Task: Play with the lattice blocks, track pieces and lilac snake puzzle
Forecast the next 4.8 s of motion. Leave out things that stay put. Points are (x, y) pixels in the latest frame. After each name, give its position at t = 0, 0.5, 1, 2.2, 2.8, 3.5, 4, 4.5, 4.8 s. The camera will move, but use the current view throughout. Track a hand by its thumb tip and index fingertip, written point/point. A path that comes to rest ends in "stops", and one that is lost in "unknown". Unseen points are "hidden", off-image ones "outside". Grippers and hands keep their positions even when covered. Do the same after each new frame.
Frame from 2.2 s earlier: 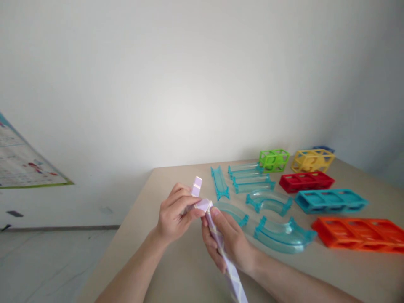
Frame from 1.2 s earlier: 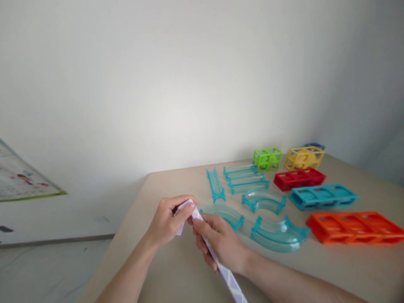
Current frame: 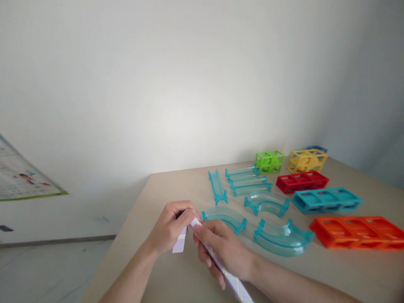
lilac and white snake puzzle: (208, 247) (207, 242) (207, 250) (205, 228) (209, 246) (210, 239) (201, 240) (198, 242) (189, 234)
left hand: (196, 212)/(196, 226) (190, 216)/(198, 217) (182, 224)/(194, 208) (186, 209)/(198, 202) (183, 222)/(199, 208) (188, 199)/(194, 208) (179, 204)/(193, 216) (176, 200)/(188, 211) (157, 191)/(174, 193)
right hand: (194, 223)/(195, 246) (200, 217)/(191, 239) (201, 231)/(191, 240) (196, 225)/(202, 242) (204, 219)/(198, 248) (197, 222)/(198, 236) (201, 226)/(193, 243) (196, 224)/(216, 250) (189, 240)/(195, 252)

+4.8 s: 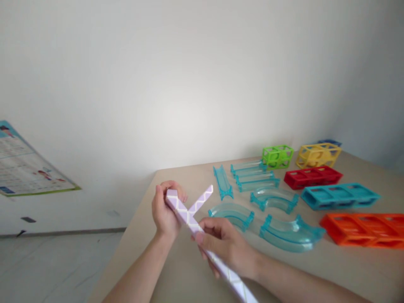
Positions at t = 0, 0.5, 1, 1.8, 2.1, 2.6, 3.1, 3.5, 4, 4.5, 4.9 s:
lilac and white snake puzzle: (195, 227) (194, 191) (184, 197) (192, 210) (188, 210) (190, 201) (191, 206) (189, 210) (191, 210) (190, 203) (188, 207)
left hand: (163, 186)/(179, 188) (182, 189)/(187, 174) (175, 196)/(180, 182) (174, 190)/(175, 177) (171, 194)/(176, 189) (168, 197)/(172, 181) (183, 204)/(184, 195) (180, 206)/(180, 196) (184, 203)/(182, 181) (185, 199)/(183, 194) (182, 202)/(186, 192)
right hand: (195, 233)/(200, 244) (198, 204)/(202, 209) (180, 205)/(183, 214) (188, 198)/(181, 208) (183, 210)/(182, 219) (194, 195)/(189, 212) (193, 200)/(193, 214) (189, 202)/(187, 220) (188, 198)/(185, 213) (186, 205)/(188, 215) (183, 212)/(185, 220)

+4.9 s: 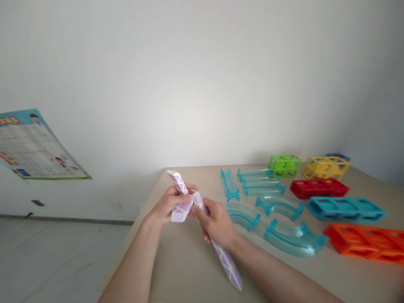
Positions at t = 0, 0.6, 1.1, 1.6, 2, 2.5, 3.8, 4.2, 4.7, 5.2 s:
lilac and white snake puzzle: (198, 203) (199, 204) (198, 203) (199, 193) (193, 194) (194, 193) (193, 183) (190, 183) stops
left hand: (194, 198)/(197, 189) (199, 200)/(197, 195) (197, 190)/(195, 185) (187, 184)/(201, 183) (184, 181)/(200, 180) (188, 184)/(188, 176) (192, 184)/(193, 182) (182, 181)/(188, 183) (186, 191)/(189, 182) (188, 192)/(195, 190)
right hand: (193, 207)/(194, 215) (195, 208)/(196, 220) (197, 201)/(193, 205) (199, 201)/(197, 207) (196, 201)/(195, 213) (200, 200)/(188, 210) (195, 203)/(191, 201) (195, 205)/(193, 205) (197, 199)/(202, 213) (202, 200)/(210, 210)

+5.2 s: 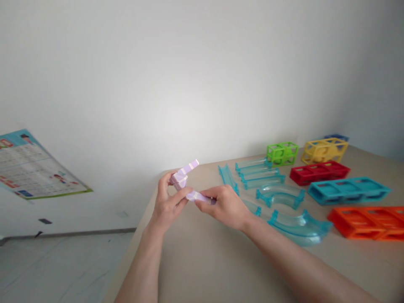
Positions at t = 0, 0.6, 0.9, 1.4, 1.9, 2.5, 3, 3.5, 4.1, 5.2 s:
lilac and white snake puzzle: (184, 184) (187, 183) (184, 182) (190, 183) (189, 194) (190, 198) (190, 195) (192, 194) (193, 191) (189, 200)
left hand: (185, 194)/(192, 191) (195, 189)/(198, 179) (188, 188)/(191, 179) (196, 190)/(191, 176) (190, 194)/(189, 185) (192, 189)/(191, 183) (193, 195)/(194, 189) (195, 191)/(195, 189) (193, 189)/(194, 187) (184, 191)/(184, 188)
right hand: (199, 201)/(208, 210) (206, 190)/(208, 186) (200, 189)/(195, 195) (203, 194)/(198, 181) (200, 195)/(197, 193) (199, 195)/(199, 193) (199, 196)/(200, 199) (200, 194)/(203, 192) (198, 198)/(199, 191) (201, 195)/(200, 199)

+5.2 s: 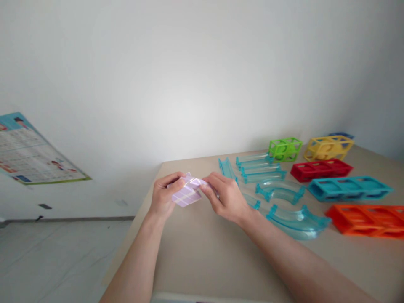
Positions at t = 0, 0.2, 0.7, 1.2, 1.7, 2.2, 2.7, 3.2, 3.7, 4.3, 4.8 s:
lilac and white snake puzzle: (189, 191) (188, 190) (196, 176) (187, 175) (182, 176) (188, 173) (189, 175) (187, 172) (196, 174) (186, 180) (196, 190)
left hand: (185, 182)/(184, 179) (183, 178)/(183, 176) (183, 174)/(185, 167) (194, 190)/(195, 172) (183, 191)/(186, 164) (193, 181)/(190, 171) (198, 183)/(194, 173) (196, 180)/(190, 172) (201, 184)/(193, 173) (198, 180)/(196, 177) (185, 199)/(198, 174)
right hand: (202, 187)/(200, 190) (203, 185)/(195, 188) (206, 185)/(200, 177) (201, 192)/(190, 185) (195, 199)/(195, 191) (206, 184)/(203, 175) (205, 185)/(203, 179) (204, 182)/(205, 180) (204, 184)/(210, 195) (201, 182)/(200, 184) (207, 178)/(211, 184)

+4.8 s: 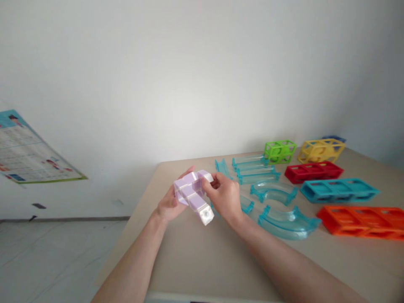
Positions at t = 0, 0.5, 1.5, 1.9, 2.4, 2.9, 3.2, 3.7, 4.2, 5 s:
lilac and white snake puzzle: (192, 190) (188, 196) (188, 198) (184, 199) (176, 187) (183, 187) (181, 187) (188, 188) (189, 186) (171, 187)
left hand: (181, 199)/(194, 174) (180, 194)/(194, 181) (173, 203)/(193, 180) (169, 207)/(189, 180) (154, 175)/(183, 163) (176, 179)/(185, 171) (177, 191)/(182, 171) (192, 189)/(193, 185) (191, 179)/(190, 178) (157, 172)/(177, 164)
right hand: (203, 179)/(206, 185) (198, 184)/(205, 195) (199, 180)/(201, 202) (200, 180)/(199, 198) (200, 192)/(202, 187) (198, 188)/(201, 176) (194, 192)/(196, 188) (195, 192)/(196, 192) (197, 189)/(194, 183) (186, 218)/(195, 228)

